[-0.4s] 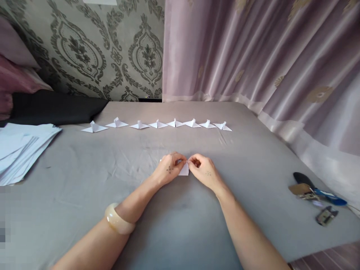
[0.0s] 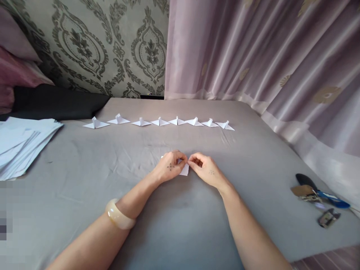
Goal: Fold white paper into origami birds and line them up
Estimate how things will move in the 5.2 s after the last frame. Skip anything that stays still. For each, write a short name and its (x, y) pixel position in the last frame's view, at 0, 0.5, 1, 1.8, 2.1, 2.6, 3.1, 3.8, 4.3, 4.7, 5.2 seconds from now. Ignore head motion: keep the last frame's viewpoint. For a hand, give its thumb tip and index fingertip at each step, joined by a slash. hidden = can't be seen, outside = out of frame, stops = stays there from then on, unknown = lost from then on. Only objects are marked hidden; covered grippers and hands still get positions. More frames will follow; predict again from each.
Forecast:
white paper piece for origami: (183, 169) (182, 168) (182, 168) (180, 167) (180, 166) (172, 164) (172, 165) (171, 165) (171, 164) (181, 166) (181, 169)
left hand: (184, 162)/(187, 165) (184, 161)/(185, 165) (183, 161)/(185, 164) (181, 160)/(184, 162) (181, 163)/(184, 160) (180, 170)/(185, 169) (181, 170)/(184, 170) (180, 171)/(184, 171) (182, 174)/(181, 175) (178, 165)/(181, 165) (181, 166)/(182, 167)
right hand: (189, 162)/(189, 164) (189, 161)/(188, 163) (188, 162)/(188, 165) (189, 163)/(188, 166) (188, 164)/(188, 167) (189, 167)/(188, 171) (188, 167)/(189, 171) (196, 240)/(194, 250) (228, 252)/(224, 260) (189, 165)/(184, 161) (186, 168)/(183, 168)

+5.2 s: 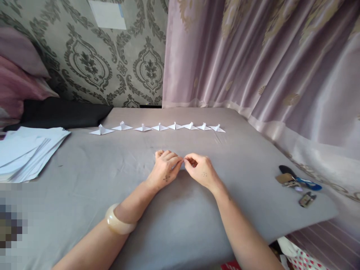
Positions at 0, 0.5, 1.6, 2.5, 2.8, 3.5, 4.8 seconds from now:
white paper piece for origami: (182, 164) (182, 165) (180, 168) (180, 169) (181, 170) (181, 170) (168, 157)
left hand: (181, 161)/(183, 162) (181, 164)/(184, 166) (185, 164)/(184, 168) (187, 164)/(185, 168) (188, 165)/(185, 171) (188, 167)/(184, 172) (166, 148)/(166, 142)
right hand: (187, 162)/(183, 163) (186, 166)/(187, 167) (188, 164)/(188, 167) (188, 163)/(189, 168) (189, 167)/(189, 169) (189, 166)/(191, 168) (170, 161)/(170, 159)

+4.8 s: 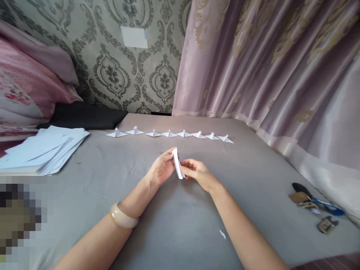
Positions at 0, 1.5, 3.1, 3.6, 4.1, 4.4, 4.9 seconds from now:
white paper piece for origami: (178, 164) (182, 158) (186, 157) (195, 148) (185, 156) (183, 162) (181, 163)
leftover white paper sheet: hidden hidden (169, 163) (42, 134) (38, 146) stops
left hand: (176, 154)/(177, 149) (183, 155)/(182, 153) (177, 160)/(176, 154) (71, 122)/(75, 123) unknown
right hand: (180, 168)/(179, 165) (194, 163)/(191, 161) (195, 161)/(194, 164) (198, 162)/(190, 161) (193, 166)/(185, 167) (190, 171)/(184, 172) (191, 167)/(191, 171)

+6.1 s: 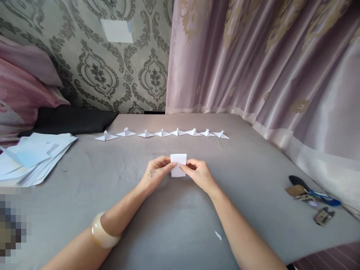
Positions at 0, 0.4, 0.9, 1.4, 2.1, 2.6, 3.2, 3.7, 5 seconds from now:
left hand: (176, 162)/(177, 162) (171, 172)/(176, 172) (173, 173)/(173, 180) (172, 172)/(171, 179) (173, 171)/(171, 178) (173, 172)/(170, 179) (173, 172)/(175, 174) (171, 177)/(175, 172) (178, 179)/(177, 174)
right hand: (182, 164)/(181, 165) (188, 172)/(176, 170) (182, 171)/(181, 179) (182, 169)/(184, 177) (182, 169)/(185, 176) (181, 169)/(186, 175) (182, 174)/(178, 176) (174, 177)/(177, 173) (188, 180)/(181, 173)

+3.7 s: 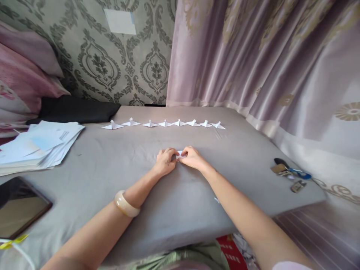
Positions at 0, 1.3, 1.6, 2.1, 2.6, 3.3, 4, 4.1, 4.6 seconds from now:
left hand: (176, 160)/(179, 156) (182, 161)/(181, 157) (179, 159)/(180, 160) (179, 161)/(179, 164) (178, 158)/(177, 160) (176, 156)/(177, 159) stops
right hand: (179, 160)/(181, 157) (191, 161)/(185, 156) (190, 159)/(185, 156) (188, 164)/(184, 164) (187, 158)/(185, 162) (187, 156)/(186, 161) (186, 156)/(188, 161) (186, 156)/(188, 161) (186, 156)/(190, 159)

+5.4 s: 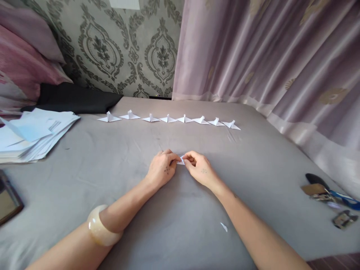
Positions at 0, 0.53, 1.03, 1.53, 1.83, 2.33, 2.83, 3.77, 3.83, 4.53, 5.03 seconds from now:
white paper piece for origami: (181, 160) (178, 160) (178, 162) (184, 161) (184, 157) (183, 152) (179, 159) (182, 161) (182, 161) (183, 161) (186, 163)
left hand: (174, 160)/(181, 162) (169, 162)/(174, 159) (165, 163)/(173, 160) (177, 165)/(177, 164) (180, 156)/(177, 151) (182, 154)/(181, 148) (178, 152)/(179, 147) (180, 153)/(183, 149) (180, 153)/(183, 149) (180, 154)/(183, 149) (186, 158)/(184, 158)
right hand: (186, 160)/(183, 160) (177, 163)/(182, 160) (184, 166)/(182, 158) (192, 166)/(189, 157) (194, 160)/(187, 158) (192, 158)/(187, 157) (185, 163)/(183, 159) (189, 162)/(187, 160) (189, 162)/(187, 160) (189, 161)/(186, 161) (194, 161)/(190, 162)

